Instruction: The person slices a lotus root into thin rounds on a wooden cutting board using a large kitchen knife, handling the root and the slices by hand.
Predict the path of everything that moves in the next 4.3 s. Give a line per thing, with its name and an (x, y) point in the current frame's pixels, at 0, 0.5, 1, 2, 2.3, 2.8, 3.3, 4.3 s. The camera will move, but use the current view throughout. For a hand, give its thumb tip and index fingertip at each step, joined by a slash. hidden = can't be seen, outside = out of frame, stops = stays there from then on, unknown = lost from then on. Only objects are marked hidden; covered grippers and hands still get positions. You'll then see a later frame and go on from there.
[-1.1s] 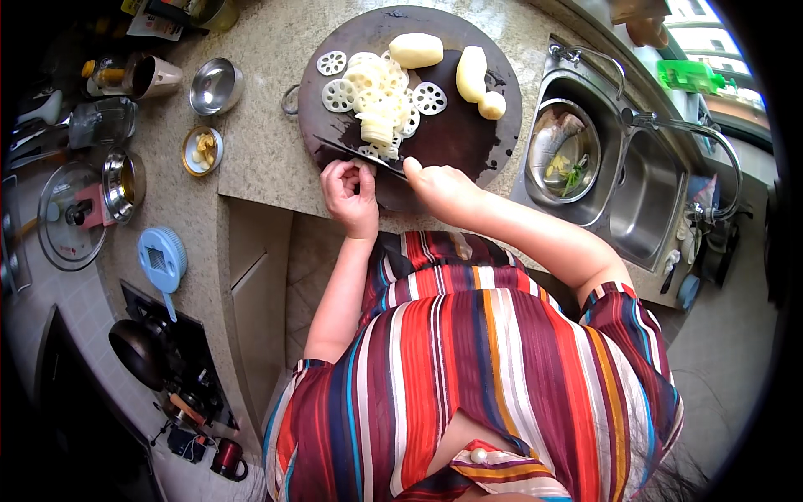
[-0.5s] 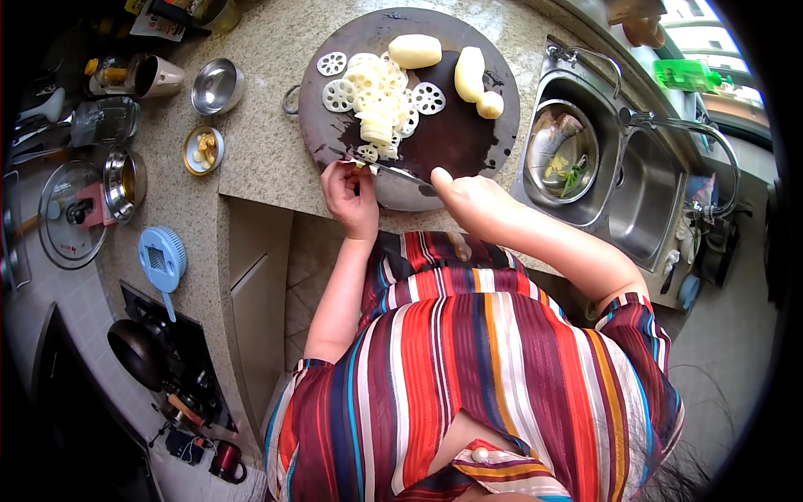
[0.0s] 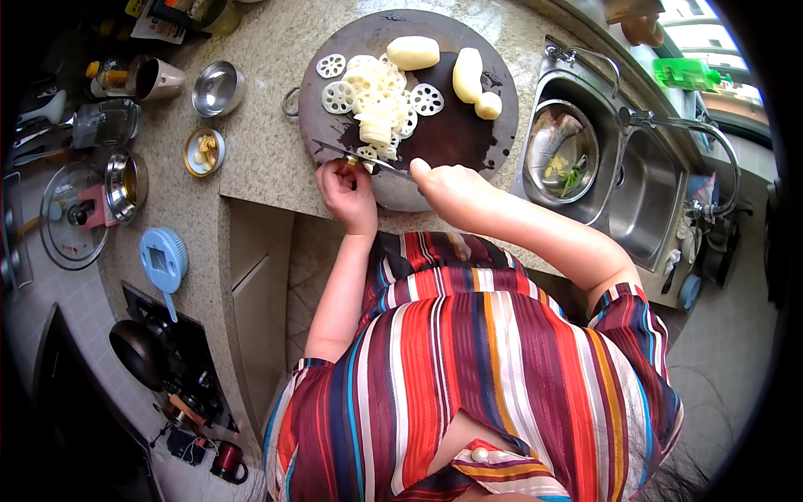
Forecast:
large kitchen cleaver: (371, 162) (357, 152) (367, 161) (361, 156) (357, 156) (359, 153) (371, 160) (371, 159)
right hand: (435, 188)/(432, 177) (413, 180)/(409, 168) (420, 188)/(426, 177) (419, 177)/(420, 168) (412, 179)/(413, 168) (416, 179)/(414, 165) (435, 183)/(432, 173) (422, 190)/(429, 178)

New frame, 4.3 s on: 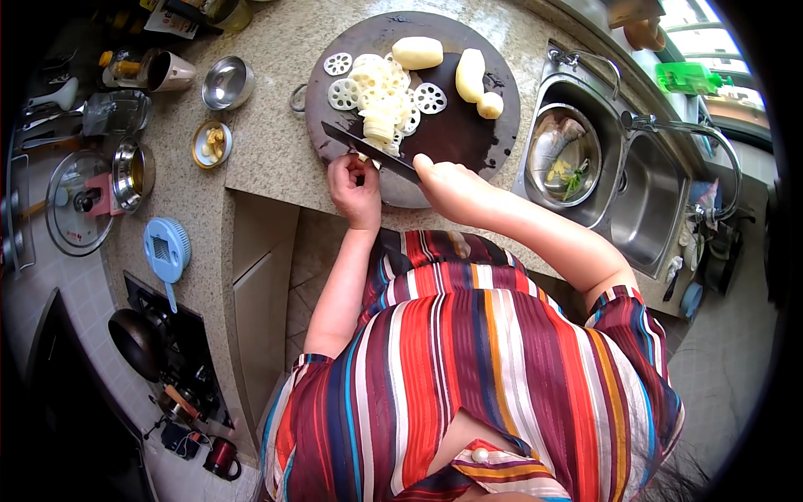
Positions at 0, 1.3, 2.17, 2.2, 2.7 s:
large kitchen cleaver: (375, 154) (355, 147) (344, 143) (345, 143) (385, 133)
right hand: (424, 186)/(432, 175) (404, 180)/(402, 169) (383, 170)/(384, 160) (383, 169)/(384, 159) (422, 172)/(431, 158)

